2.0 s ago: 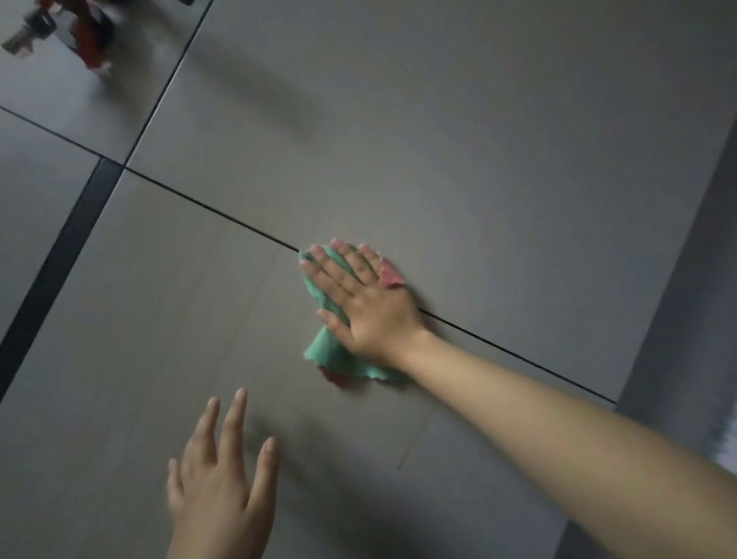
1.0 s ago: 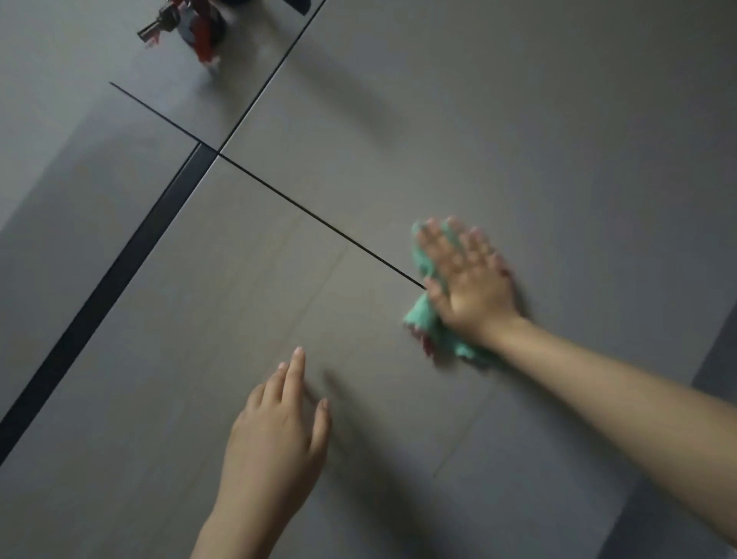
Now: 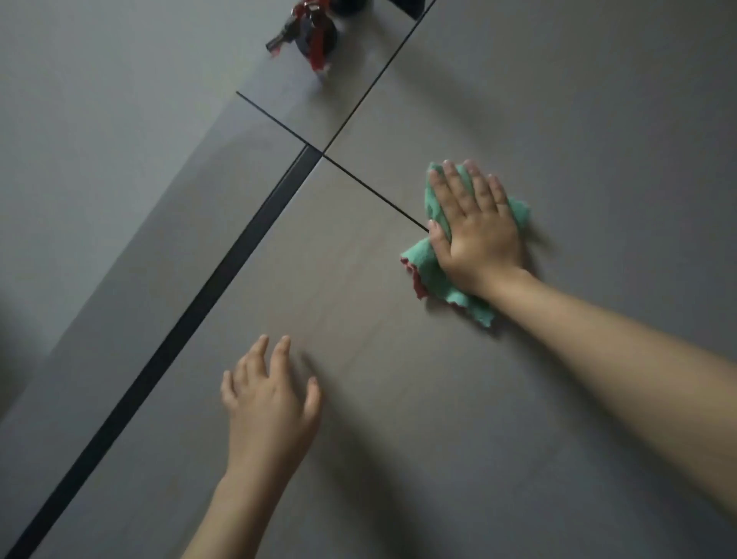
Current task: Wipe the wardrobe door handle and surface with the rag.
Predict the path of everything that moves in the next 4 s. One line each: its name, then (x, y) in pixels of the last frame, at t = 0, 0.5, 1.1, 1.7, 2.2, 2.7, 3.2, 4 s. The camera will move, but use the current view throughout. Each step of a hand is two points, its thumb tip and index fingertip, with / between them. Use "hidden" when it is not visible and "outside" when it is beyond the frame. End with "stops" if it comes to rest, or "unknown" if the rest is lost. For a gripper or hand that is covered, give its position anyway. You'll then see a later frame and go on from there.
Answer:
green and pink rag: (458, 244) (435, 221) (347, 222) (347, 298) (363, 336) (336, 392) (348, 414) (471, 394)
left hand: (312, 382)/(284, 346) (309, 366)/(284, 331) (236, 320)/(192, 286) (211, 332)/(184, 299) (229, 336)/(198, 297) (215, 365)/(196, 317) (234, 372)/(216, 329) (381, 385)/(365, 332)
right hand: (434, 219)/(440, 171) (413, 192)/(430, 148) (321, 193)/(332, 145) (320, 288)/(303, 252) (336, 325)/(321, 286) (315, 383)/(297, 343) (327, 402)/(313, 361) (452, 360)/(475, 311)

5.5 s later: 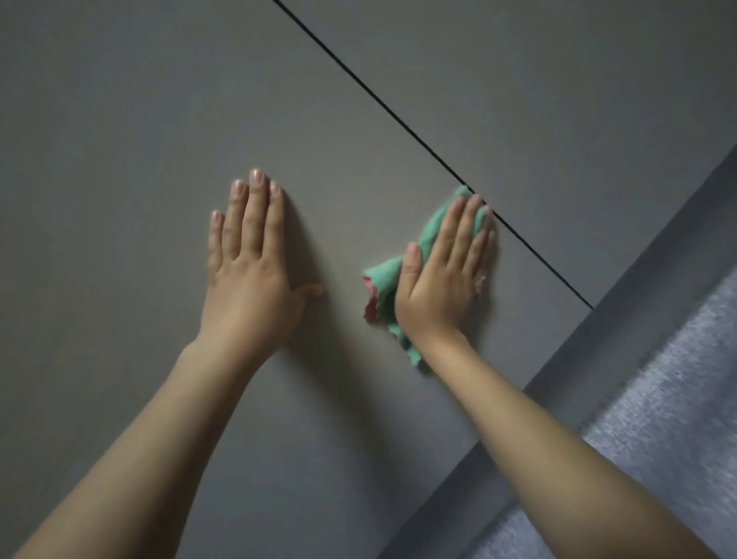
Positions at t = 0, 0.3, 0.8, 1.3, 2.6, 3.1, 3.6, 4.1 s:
green and pink rag: (421, 278) (435, 354) (408, 382) (400, 419) (389, 469) (381, 484) (373, 409) (302, 379)
left hand: (314, 282)/(268, 178) (314, 292)/(274, 195) (310, 292)/(270, 193) (327, 284)/(274, 194) (370, 374)/(370, 303) (352, 378)/(362, 315) (287, 333)/(291, 270) (154, 313)/(139, 237)
right hand: (422, 236)/(469, 204) (421, 325)/(441, 277) (391, 364)/(403, 318) (380, 397)/(400, 353) (416, 451)/(451, 455) (393, 465)/(432, 458) (340, 394)/(363, 352) (258, 364)/(247, 313)

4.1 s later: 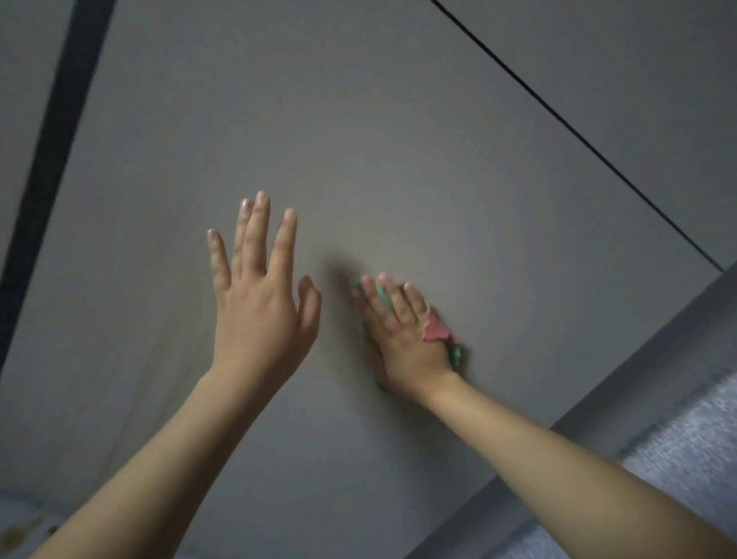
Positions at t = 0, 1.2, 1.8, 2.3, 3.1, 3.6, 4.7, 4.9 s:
green and pink rag: (412, 334) (276, 282) (188, 227) (159, 326) (246, 331) (188, 366) (101, 407) (174, 458)
left hand: (303, 275)/(283, 210) (143, 267)/(95, 222) (23, 261)/outside outside (28, 297)/outside (3, 330)/outside outside outside
right hand: (370, 321)/(362, 275) (243, 282)/(217, 234) (146, 222)/(123, 165) (126, 333)/(90, 288) (226, 335)/(186, 297) (153, 366)/(128, 326) (49, 419)/outside (150, 462)/(104, 453)

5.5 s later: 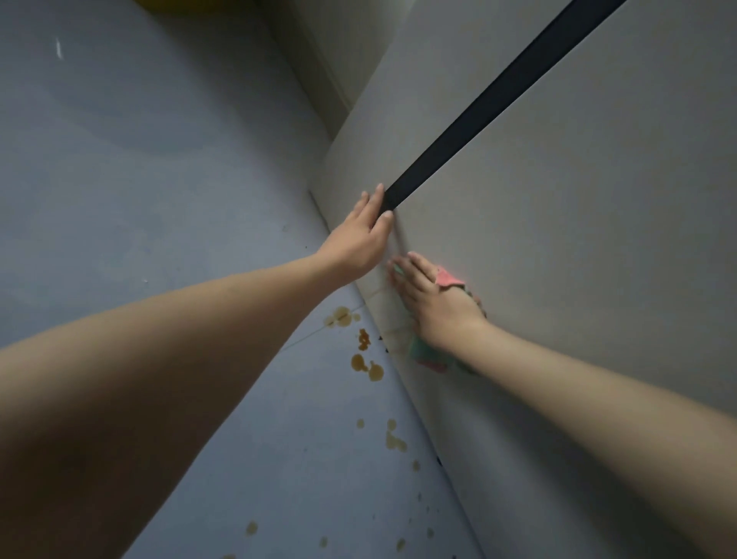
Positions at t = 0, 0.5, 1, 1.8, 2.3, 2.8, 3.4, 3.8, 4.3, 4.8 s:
green and pink rag: (435, 322) (413, 304) (405, 295) (387, 311) (381, 293) (395, 303) (508, 367) (515, 384) (492, 355) (523, 349)
left hand: (387, 211)/(380, 184) (438, 148)/(396, 176) (428, 153)/(361, 174) (431, 145)/(353, 175) (439, 146)/(371, 179) (421, 154)/(354, 181) (398, 250)/(376, 264) (440, 356)/(485, 368) (478, 342)/(482, 315) (571, 380)/(535, 321)
right hand: (406, 300)/(381, 263) (391, 293)/(367, 256) (376, 298)/(364, 252) (363, 322)/(351, 279) (358, 293)/(346, 254) (367, 301)/(357, 256) (481, 354)/(475, 298) (489, 373)/(480, 301) (607, 369)/(611, 315) (666, 412)/(699, 344)

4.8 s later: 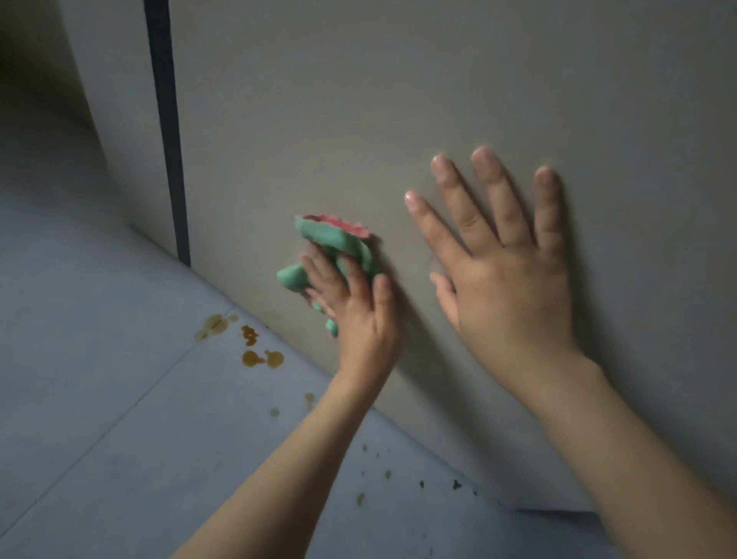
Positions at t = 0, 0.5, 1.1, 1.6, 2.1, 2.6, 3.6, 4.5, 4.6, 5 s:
green and pink rag: (333, 265) (305, 305) (333, 360) (340, 369) (415, 400) (454, 419) (438, 421) (468, 411) (466, 406) (481, 396)
left hand: (384, 271)/(334, 235) (324, 295)/(295, 292) (304, 320)/(316, 335) (322, 337)/(321, 354) (387, 359)/(411, 367) (415, 366)/(440, 379) (407, 372)/(433, 380) (525, 449)/(467, 381) (514, 456)/(491, 388) (467, 406)/(503, 409)
right hand: (443, 254)/(421, 180) (446, 263)/(434, 199) (440, 274)/(432, 203) (444, 268)/(433, 199) (442, 262)/(426, 195) (452, 276)/(425, 214) (537, 347)/(502, 294) (529, 346)/(498, 293) stops

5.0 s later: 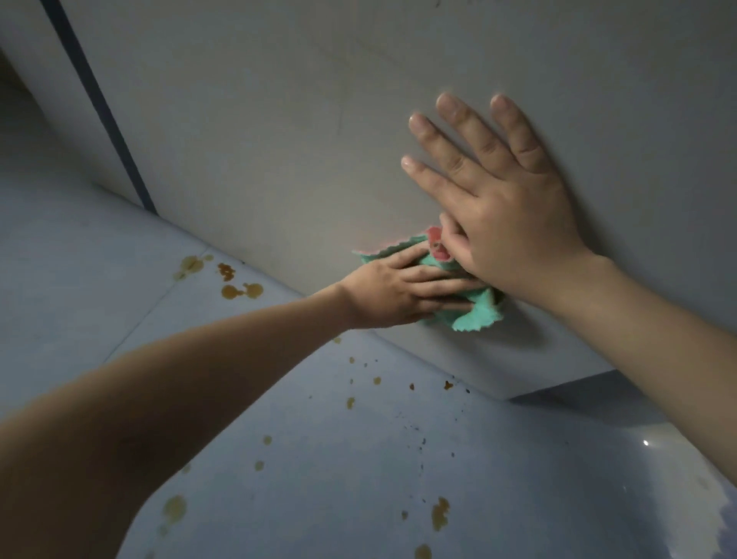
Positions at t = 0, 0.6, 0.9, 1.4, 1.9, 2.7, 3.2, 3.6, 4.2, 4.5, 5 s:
green and pink rag: (442, 277) (440, 256) (446, 317) (461, 320) (472, 332) (441, 324) (507, 355) (486, 339) (497, 318) (502, 294) (510, 299)
left hand: (430, 290)/(464, 285) (424, 267)/(468, 269) (422, 308)/(456, 319) (437, 313)/(481, 326) (448, 328)/(497, 339) (466, 309)/(421, 317) (478, 295)/(529, 283) (482, 300)/(507, 302) (537, 349)/(518, 310) (514, 326)/(543, 286) (476, 314)/(494, 316)
right hand: (452, 193)/(413, 139) (492, 176)/(458, 122) (525, 177)/(501, 122) (555, 183)/(531, 125) (565, 181)/(528, 133) (559, 179)/(527, 133) (557, 179)/(525, 130) (560, 182)/(525, 134) (572, 199)/(527, 170) (632, 218)/(585, 185) (691, 208)/(645, 166)

